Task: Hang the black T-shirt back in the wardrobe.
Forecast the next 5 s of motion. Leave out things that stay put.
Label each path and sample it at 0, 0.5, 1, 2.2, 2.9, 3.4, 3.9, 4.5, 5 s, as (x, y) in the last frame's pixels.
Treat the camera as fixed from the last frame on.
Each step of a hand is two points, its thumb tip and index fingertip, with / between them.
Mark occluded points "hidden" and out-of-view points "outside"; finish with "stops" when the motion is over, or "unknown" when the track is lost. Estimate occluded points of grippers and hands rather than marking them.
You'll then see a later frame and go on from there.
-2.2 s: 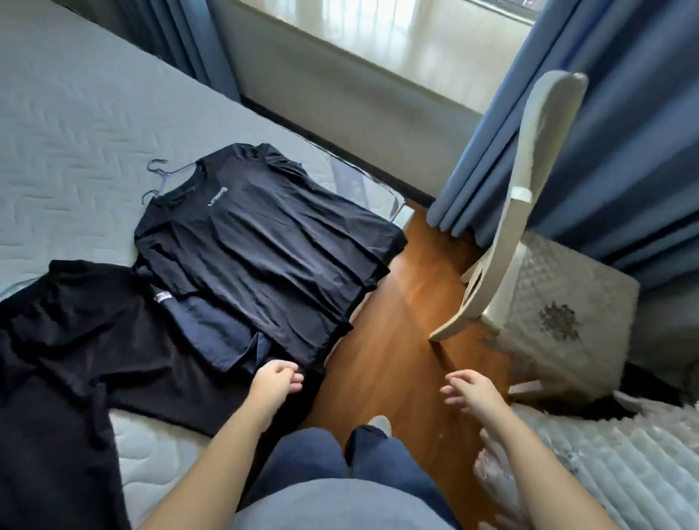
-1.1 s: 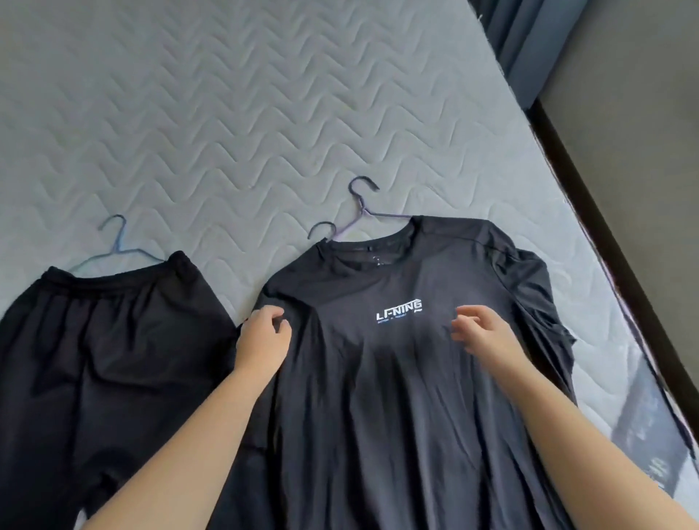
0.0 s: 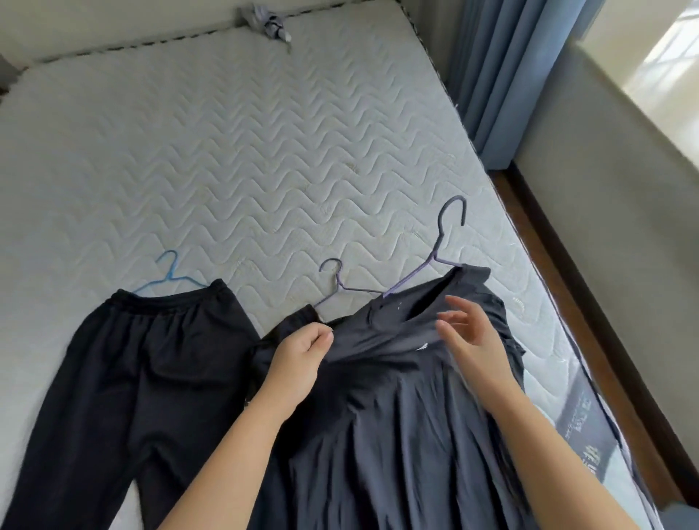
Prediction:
black T-shirt on purple hanger: (399, 410) (411, 456) outside outside outside outside outside outside outside
left hand: (329, 334)/(339, 344) (221, 402)/(245, 423) outside unknown
right hand: (437, 321)/(440, 296) (576, 319)/(585, 275) (504, 312)/(481, 312) unknown

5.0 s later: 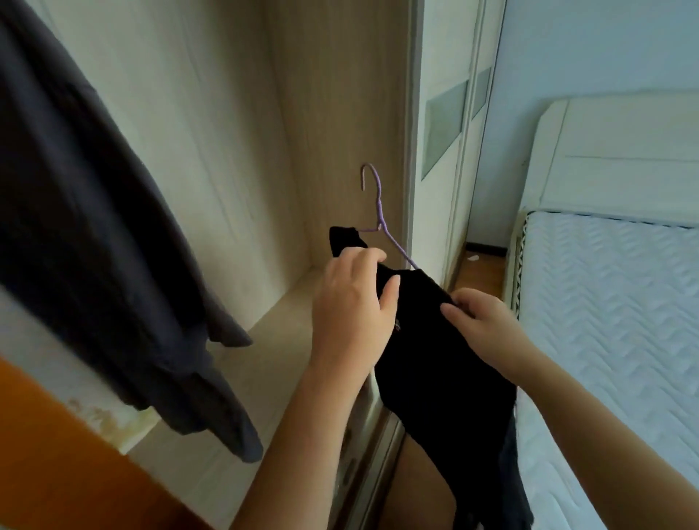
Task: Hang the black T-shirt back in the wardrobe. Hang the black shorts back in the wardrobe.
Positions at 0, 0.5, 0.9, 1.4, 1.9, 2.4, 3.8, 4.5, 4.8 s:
black T-shirt on purple hanger: (448, 382) (376, 246) (279, 189) (144, 138) (88, 149) (124, 178) (250, 331) hidden hidden
left hand: (395, 270)/(382, 256) (304, 140)/(297, 137) (187, 4)/outside outside outside outside outside outside unknown
right hand: (438, 302)/(445, 320) (359, 168)/(372, 181) (261, 71)/(285, 88) outside outside outside outside unknown

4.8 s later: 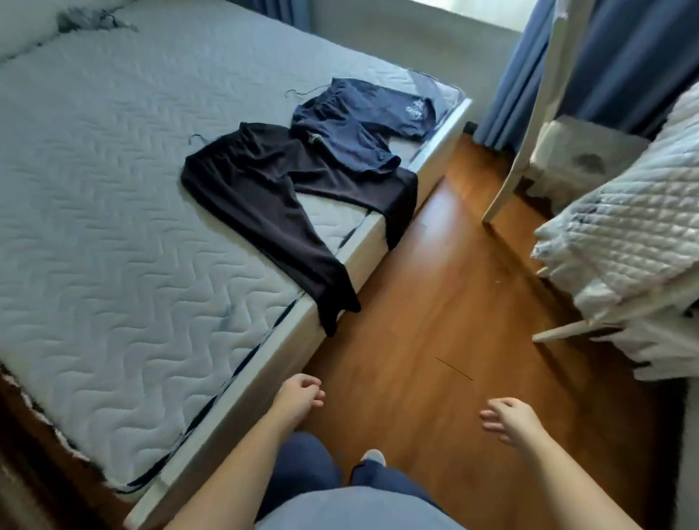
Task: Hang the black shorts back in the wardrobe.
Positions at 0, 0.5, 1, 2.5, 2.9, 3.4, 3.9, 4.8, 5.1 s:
dark printed shorts on purple hanger: (358, 120) (358, 120) (358, 120) (350, 132) (351, 129) (362, 92) (368, 28) (378, 71) (404, 219)
left hand: (312, 385)/(322, 384) (331, 251)/(341, 252) (323, 158)/(329, 159) (302, 125)/(295, 133) (304, 123)/(297, 131) (304, 80)/(290, 76) outside outside (414, 228)/(419, 253)
right hand: (490, 404)/(485, 407) (483, 281)/(478, 288) (431, 143)/(427, 145) (332, 86)/(333, 82) (337, 79)/(340, 80) (361, 38)/(367, 35) outside outside (276, 119)/(286, 118)

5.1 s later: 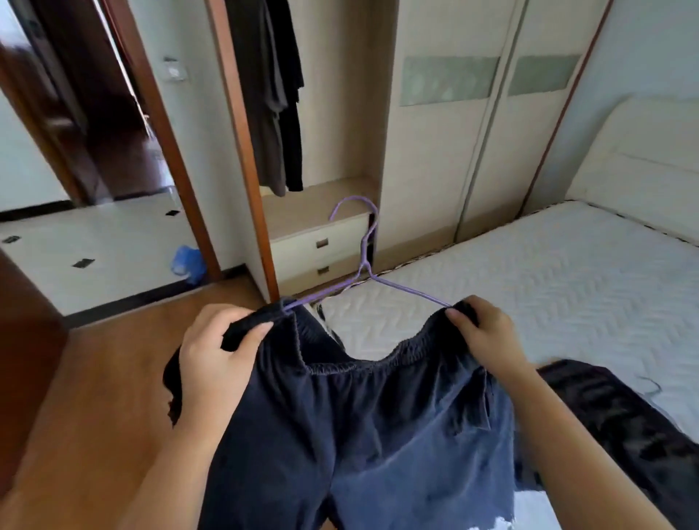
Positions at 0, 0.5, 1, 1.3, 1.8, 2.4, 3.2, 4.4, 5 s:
dark printed shorts on purple hanger: (349, 437) (262, 304) (250, 239) (260, 220) (298, 187) (348, 153) (345, 90) (284, 37) (290, 44)
left hand: (271, 320)/(256, 318) (206, 251)/(209, 246) (211, 202)/(208, 202) (239, 185)/(240, 187) (292, 154)/(292, 159) (337, 116)/(337, 120) (338, 35)/(338, 31) outside outside
right hand: (447, 309)/(455, 321) (328, 233)/(333, 236) (295, 196)/(299, 198) (307, 187)/(310, 189) (345, 166)/(346, 166) (385, 132)/(384, 132) (353, 51)/(351, 60) outside outside

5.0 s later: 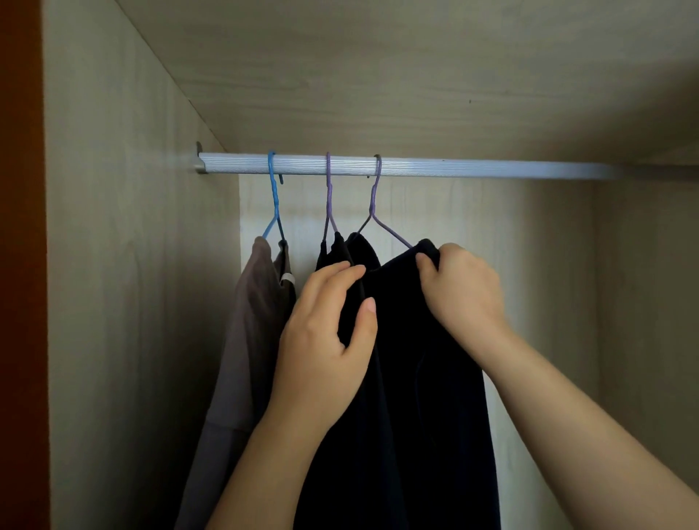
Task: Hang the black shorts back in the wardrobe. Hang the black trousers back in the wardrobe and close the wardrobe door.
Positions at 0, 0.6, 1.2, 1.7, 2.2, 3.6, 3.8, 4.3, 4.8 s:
dark printed shorts on purple hanger: (431, 388) (445, 418) outside stops
left hand: (371, 300)/(369, 262) (383, 354)/(375, 311) outside unknown
right hand: (424, 248)/(440, 269) (459, 352)/(466, 321) outside unknown

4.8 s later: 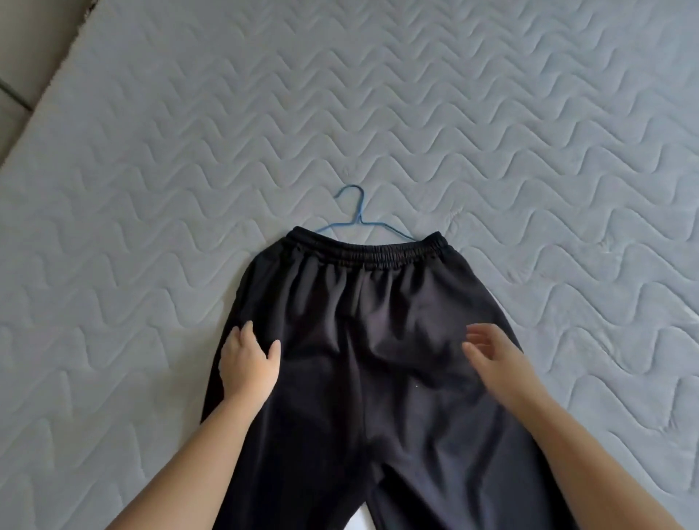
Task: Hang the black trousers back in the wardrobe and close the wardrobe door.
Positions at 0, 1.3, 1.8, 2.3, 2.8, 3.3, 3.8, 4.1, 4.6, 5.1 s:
black trousers on blue hanger: (366, 404) (388, 450) hidden hidden hidden hidden hidden hidden hidden hidden
left hand: (274, 342)/(245, 324) (256, 424)/(214, 381) unknown
right hand: (462, 345)/(462, 329) (558, 428)/(580, 485) unknown

